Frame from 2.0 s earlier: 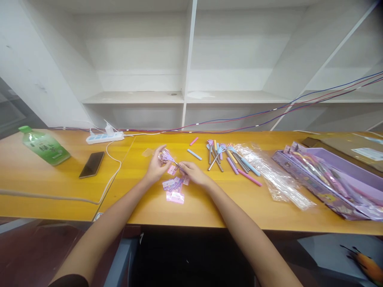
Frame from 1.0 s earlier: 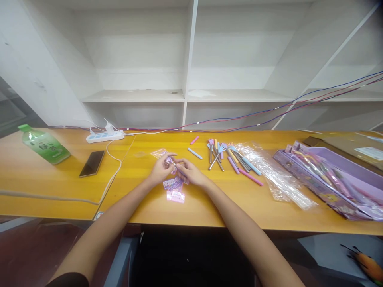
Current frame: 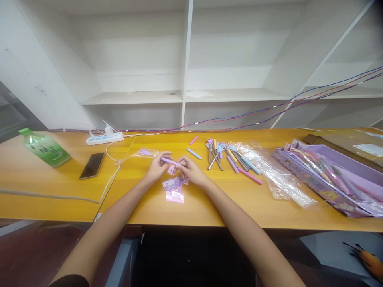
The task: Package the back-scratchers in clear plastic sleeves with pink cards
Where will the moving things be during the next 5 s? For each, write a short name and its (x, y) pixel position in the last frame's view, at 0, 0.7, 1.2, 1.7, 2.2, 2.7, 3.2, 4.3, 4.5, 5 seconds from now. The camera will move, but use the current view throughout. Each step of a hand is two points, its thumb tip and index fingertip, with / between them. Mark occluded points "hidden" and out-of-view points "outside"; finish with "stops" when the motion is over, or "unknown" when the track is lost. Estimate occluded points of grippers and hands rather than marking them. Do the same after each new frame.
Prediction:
purple back-scratcher: (162, 159) (165, 155) (165, 156) (166, 158) (168, 161) (170, 162) (169, 161) (174, 163) (173, 162) (170, 156)
clear plastic sleeve: (142, 155) (142, 156) (142, 154) (143, 150) (160, 157) (164, 158) (164, 157) (170, 158) (170, 158) (167, 151)
left hand: (170, 165)/(171, 154) (161, 153)/(156, 145) (162, 156)/(155, 144) (172, 163)/(168, 149) (180, 172)/(179, 158) (179, 173)/(180, 161) (172, 162)/(177, 160) (179, 167)/(182, 171) (179, 169)/(183, 169) (178, 168)/(180, 157)
right hand: (176, 165)/(179, 165) (182, 157)/(185, 158) (180, 159)/(184, 160) (176, 165)/(181, 165) (175, 166)/(175, 165) (178, 165)/(179, 165) (177, 166)/(175, 165) (176, 166)/(178, 159) (176, 165)/(179, 158) (175, 166)/(179, 167)

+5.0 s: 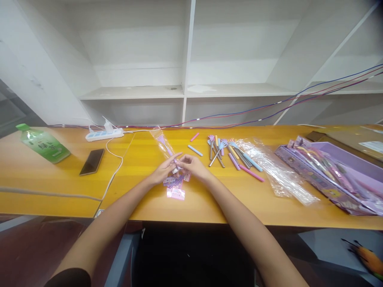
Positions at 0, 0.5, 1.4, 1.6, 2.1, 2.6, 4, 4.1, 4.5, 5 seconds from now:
purple back-scratcher: (171, 153) (175, 149) (177, 148) (169, 161) (162, 179) (161, 185) (157, 196) stops
clear plastic sleeve: (167, 147) (172, 145) (176, 144) (167, 156) (163, 176) (161, 184) (159, 191) stops
left hand: (179, 165)/(181, 154) (178, 165)/(177, 150) (177, 163)/(177, 149) (169, 154)/(167, 142) (173, 168)/(171, 145) (171, 154)/(171, 156) (174, 170)/(180, 154) (172, 169)/(178, 152) stops
right hand: (176, 163)/(180, 164) (177, 162)/(181, 167) (179, 165)/(182, 166) (178, 180)/(181, 177) (184, 154)/(187, 150) (179, 158)/(178, 159) (186, 156)/(187, 158) (185, 162)/(185, 163) (189, 183)/(185, 173) (190, 182)/(189, 173)

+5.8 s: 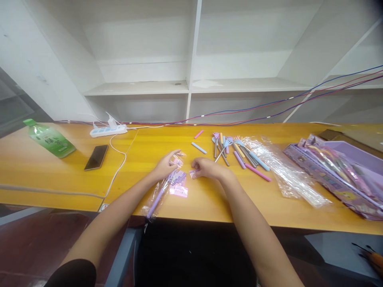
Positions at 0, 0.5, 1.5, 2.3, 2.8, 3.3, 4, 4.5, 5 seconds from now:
small pink card: (193, 174) (193, 170) (182, 153) (180, 156) (179, 158) (178, 161) (177, 160) (179, 160) (177, 158)
left hand: (175, 167)/(180, 151) (175, 166)/(180, 150) (175, 159)/(180, 153) (173, 156)/(179, 151) (173, 157)/(180, 151) (174, 158)/(180, 151) (174, 157)/(179, 147) (180, 163)/(179, 144) (180, 158)/(180, 155)
right hand: (194, 178)/(193, 168) (190, 170)/(195, 171) (185, 154)/(189, 152) (184, 156)/(184, 155) (184, 155)/(182, 155) (183, 158)/(181, 157) (184, 157)/(182, 155) (185, 154)/(184, 152) (182, 158)/(177, 157)

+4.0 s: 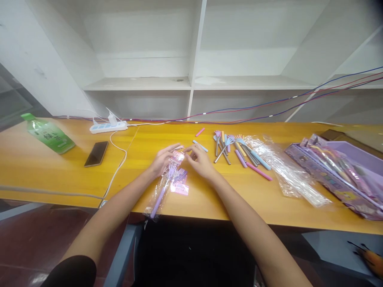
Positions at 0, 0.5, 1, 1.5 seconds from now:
left hand: (175, 155)/(181, 145) (182, 161)/(180, 142) (182, 156)/(181, 153) (181, 155)/(179, 154)

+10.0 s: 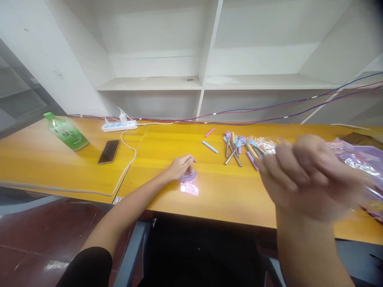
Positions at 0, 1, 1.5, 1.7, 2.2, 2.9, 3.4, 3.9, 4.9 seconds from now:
blue-headed metal back-scratcher: (233, 152) (234, 151) (227, 143) (209, 148) (203, 150) (201, 148) (198, 142) (194, 142) (214, 150)
light blue handle grip: (210, 147) (210, 147) (210, 147) (210, 147) (210, 147) (210, 147) (205, 154) (200, 164) (186, 152)
left hand: (193, 159)/(195, 164) (193, 159)/(195, 162) (195, 161)/(196, 164) (197, 162)/(197, 165) (200, 169)/(195, 170) (200, 166)/(194, 168) (198, 161)/(194, 163) (197, 159)/(194, 161) (189, 154)/(192, 153)
right hand: (290, 138)/(296, 158) (232, 152)/(236, 154) (226, 143)/(227, 150) (210, 149)/(211, 155) (203, 155)/(202, 160) (214, 155)/(211, 155) (207, 156)/(211, 157) (197, 166)/(202, 165) (230, 139)/(222, 146)

